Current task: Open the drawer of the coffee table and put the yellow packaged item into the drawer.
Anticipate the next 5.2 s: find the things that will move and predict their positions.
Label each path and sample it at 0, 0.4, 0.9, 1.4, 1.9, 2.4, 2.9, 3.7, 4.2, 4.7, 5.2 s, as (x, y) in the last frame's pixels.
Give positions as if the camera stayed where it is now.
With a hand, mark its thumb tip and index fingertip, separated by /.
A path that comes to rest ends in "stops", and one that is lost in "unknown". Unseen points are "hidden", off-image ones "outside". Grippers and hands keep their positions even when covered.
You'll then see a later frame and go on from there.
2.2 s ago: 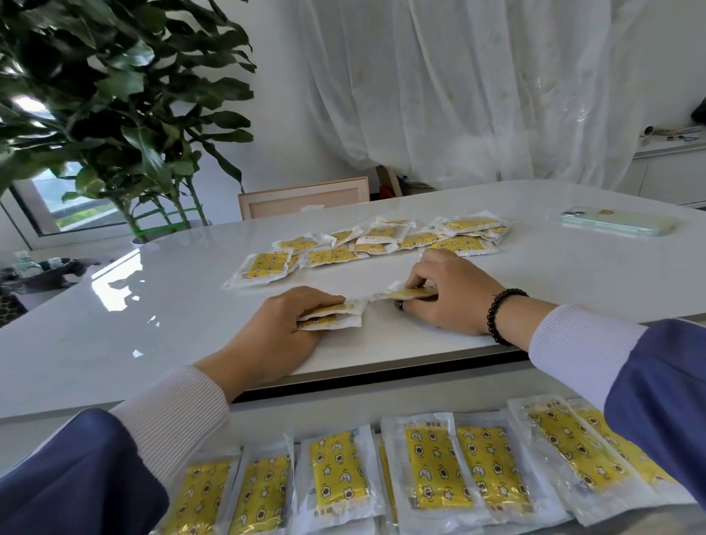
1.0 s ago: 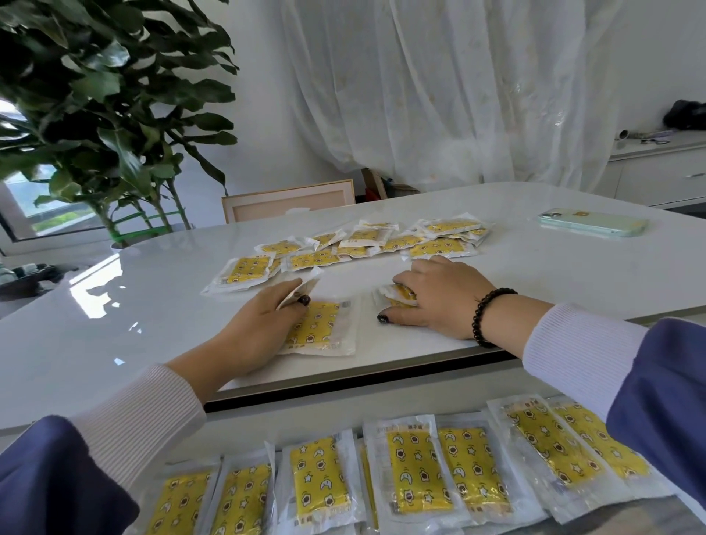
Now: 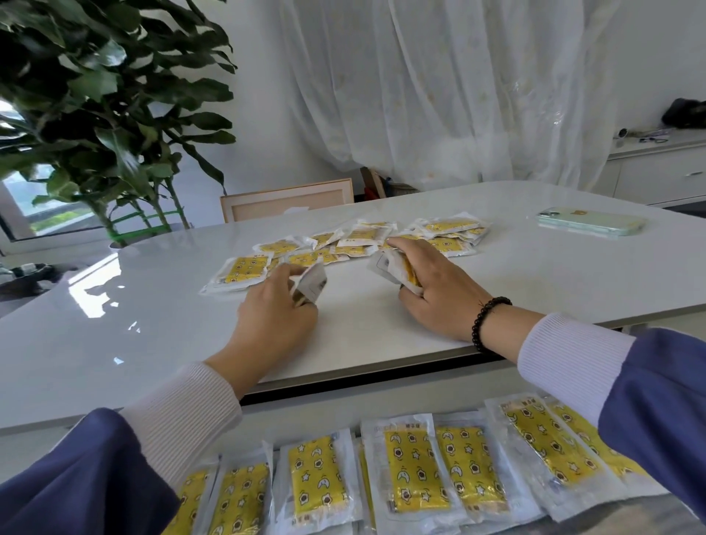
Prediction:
stack of yellow packets: (308, 286) (297, 271) (299, 271) (230, 329) (217, 460) (174, 506) outside outside stops
stack of yellow packets: (399, 269) (416, 256) (397, 257) (372, 297) (342, 434) (349, 436) (357, 430) (383, 403) (413, 431) (308, 435) (224, 489)
left hand: (305, 299)/(306, 266) (314, 288)/(315, 269) (316, 300)/(310, 286) (265, 343)/(270, 333) (226, 480)/(257, 428) (193, 477)/(175, 427) (213, 479)/(186, 442) (246, 462)/(246, 464) (311, 439)/(322, 451) (283, 443)/(286, 455) (194, 463)/(192, 474)
right hand: (400, 285)/(384, 241) (394, 283)/(399, 217) (398, 282)/(399, 266) (364, 314)/(365, 287) (333, 464)/(335, 435) (349, 461)/(350, 443) (350, 457)/(358, 441) (359, 427)/(375, 406) (368, 418)/(392, 411) (279, 479)/(305, 448) (252, 491)/(267, 470)

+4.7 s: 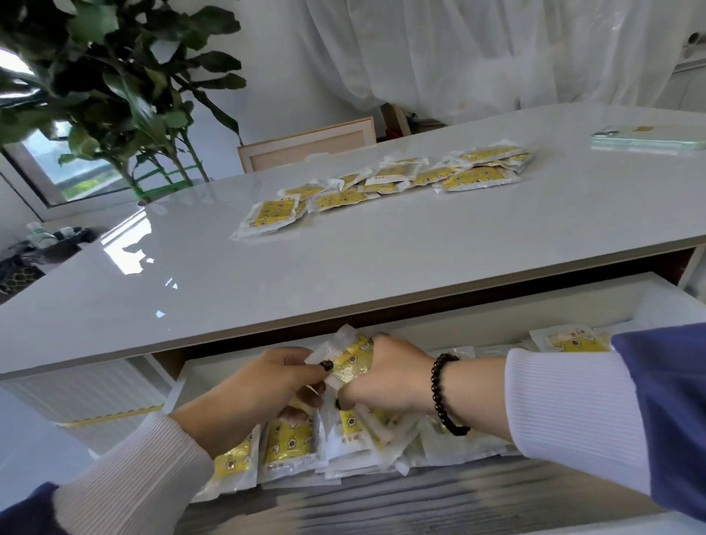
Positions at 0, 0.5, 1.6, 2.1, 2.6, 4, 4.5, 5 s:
stack of yellow packets: (353, 364) (278, 412) (293, 418) stops
bunch of yellow packets: (272, 213) (272, 213) (272, 213) (272, 213) (272, 213) (297, 237) (306, 212) (272, 209)
yellow packet: (477, 178) (477, 178) (477, 178) (477, 178) (477, 178) (455, 185) (443, 205) (424, 209)
left hand: (330, 371)/(333, 382) (246, 391)/(246, 400) (240, 354)/(253, 343) (247, 299)/(247, 271) (257, 252)/(223, 257) (302, 218)/(263, 227) (309, 234)/(284, 206) (259, 220)/(258, 226)
right hand: (329, 402)/(349, 377) (304, 414)/(316, 395) (330, 375)/(316, 387) (484, 245)/(463, 247) (545, 208)/(521, 197) (445, 226)/(456, 183) (424, 221)/(446, 194) (446, 209)/(425, 205)

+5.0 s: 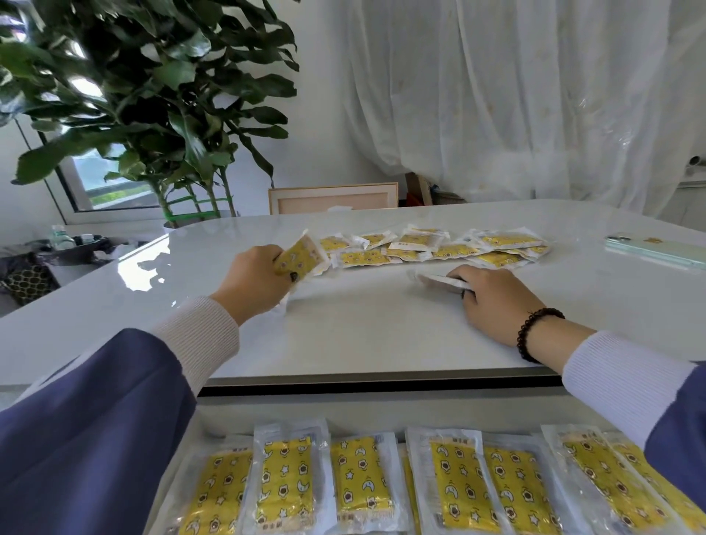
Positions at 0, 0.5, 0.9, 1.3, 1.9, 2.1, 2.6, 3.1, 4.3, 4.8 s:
bunch of yellow packets: (300, 259) (354, 278) (318, 296) (271, 276) (291, 290) (295, 300) (347, 302) (311, 300) (297, 293) (301, 291)
yellow packet: (445, 283) (373, 241) (326, 288) hidden hidden hidden hidden hidden hidden hidden
bunch of yellow packets: (363, 258) (363, 258) (363, 258) (363, 258) (348, 268) (373, 286) (464, 310) (414, 311) (401, 276) (458, 276)
left hand: (289, 270)/(287, 275) (347, 260)/(367, 257) (320, 271)/(333, 274) (281, 263)/(275, 272) (305, 287)/(288, 290) (307, 301)/(294, 290) (358, 289)/(358, 284) (312, 282)/(316, 277) (314, 303)/(323, 277) (320, 295)/(289, 215)
right hand: (467, 288)/(446, 280) (389, 257)/(392, 255) (338, 305)/(324, 273) (371, 291)/(366, 275) (337, 296)/(350, 257) (369, 322)/(366, 280) (450, 332)/(434, 288) (403, 329)/(401, 296) (398, 294)/(387, 268) (444, 270)/(452, 232)

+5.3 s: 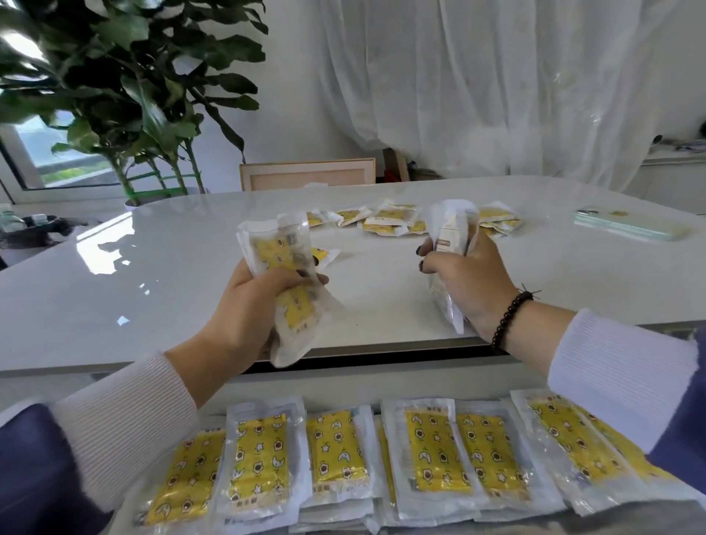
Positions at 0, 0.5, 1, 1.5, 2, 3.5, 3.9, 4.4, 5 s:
bunch of yellow packets: (285, 283) (367, 450) (345, 445) (344, 448) (352, 452) (342, 443) stops
bunch of yellow packets: (452, 248) (503, 441) (473, 411) (504, 471) (500, 463) (498, 446) stops
yellow packet: (321, 256) (321, 256) (321, 256) (321, 256) (321, 256) (314, 258) (344, 268) (340, 272) (338, 275)
yellow packet: hidden (490, 220) (490, 220) (490, 220) (490, 220) (490, 220) (487, 229) (438, 253) (443, 250)
yellow packet: hidden hidden hidden hidden hidden (467, 234) (444, 247) (398, 273) (398, 273)
left hand: (305, 280)/(312, 261) (386, 449)/(405, 432) (348, 435)/(327, 397) (349, 419)/(329, 369) (380, 504)/(401, 412) (326, 269)/(314, 260) (336, 269)/(329, 249) (341, 280)/(318, 238) (350, 276)/(307, 255)
right hand: (419, 263)/(420, 246) (486, 491)/(448, 378) (457, 434)/(465, 345) (489, 466)/(449, 396) (501, 518)/(458, 415) (450, 252)/(469, 237) (434, 284)/(443, 253) (427, 264)/(435, 219) (442, 252)/(435, 252)

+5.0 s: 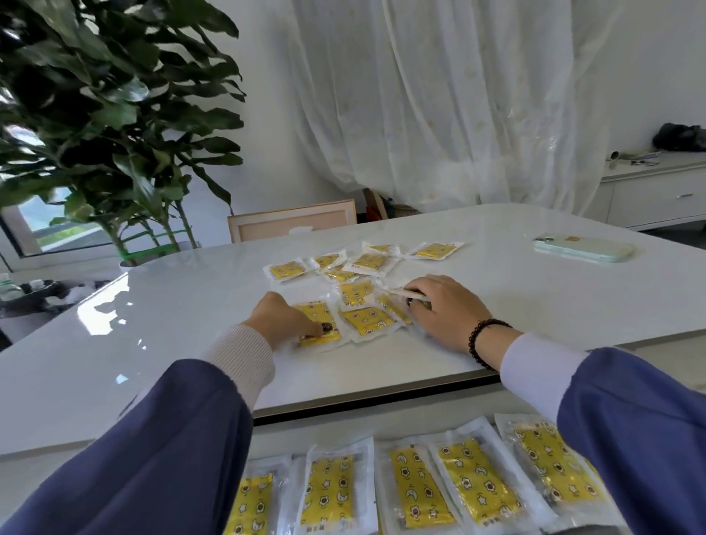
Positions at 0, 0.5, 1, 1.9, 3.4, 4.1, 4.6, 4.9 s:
yellow packet: (317, 323) (289, 292) (253, 319) (210, 308) (227, 303) (256, 292) (322, 339) (329, 338)
yellow packet: (406, 295) (370, 254) (268, 318) hidden hidden hidden hidden hidden
bunch of yellow packets: (394, 309) (394, 309) (394, 309) (403, 307) (420, 237) (389, 287) (390, 285) (409, 274)
yellow packet with pale back: hidden hidden hidden hidden hidden (347, 351) (359, 352) (364, 352)
left hand: (326, 324)/(287, 307) (314, 295)/(296, 298) (234, 255)/(312, 285) (202, 290)/(206, 306) (235, 282)/(231, 283) (268, 325)/(253, 272) (358, 382)/(329, 334) (353, 373)/(330, 336)
right hand: (407, 295)/(403, 294) (389, 258)/(396, 264) (289, 335)/(277, 293) (396, 322)/(406, 288) (422, 260)/(408, 207) (364, 309)/(370, 275) (384, 297)/(378, 283) (393, 279)/(395, 268)

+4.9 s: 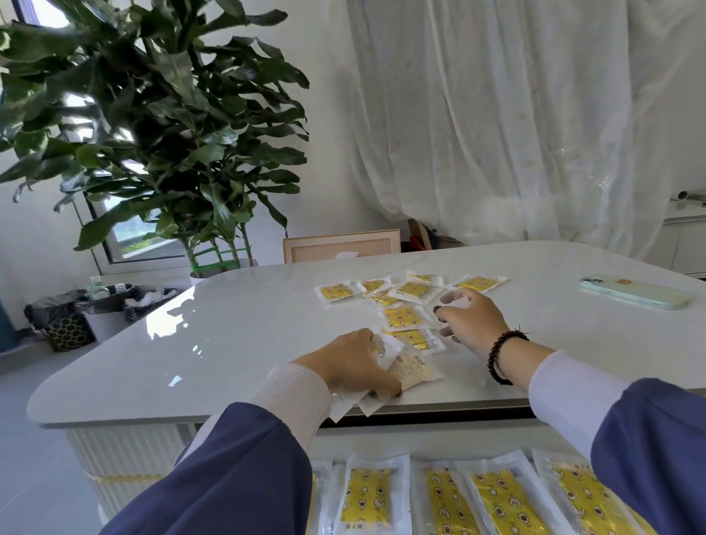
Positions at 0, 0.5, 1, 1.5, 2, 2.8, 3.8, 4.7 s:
yellow packet: (377, 355) (396, 331) (385, 335) (339, 315) (354, 339) (505, 450) (531, 492) (558, 517)
bunch of yellow packets: (451, 306) (465, 337) (453, 334) (461, 298) (481, 327) (629, 451) (643, 506) (620, 497)
yellow packet with pale back: (406, 373) (419, 315) (418, 357) hidden hidden hidden hidden hidden
left hand: (396, 389)/(377, 355) (429, 340)/(402, 318) (410, 335)/(393, 316) (346, 305)/(342, 288) (372, 334)/(367, 314) (533, 476)/(538, 443) (567, 498)/(488, 443) outside/(547, 497)
right hand: (436, 309)/(439, 299) (432, 301)/(439, 310) (419, 312)/(421, 308) (445, 294)/(442, 258) (461, 317)/(459, 284) (586, 449)/(563, 443) (579, 468)/(603, 441) (620, 510)/(589, 482)

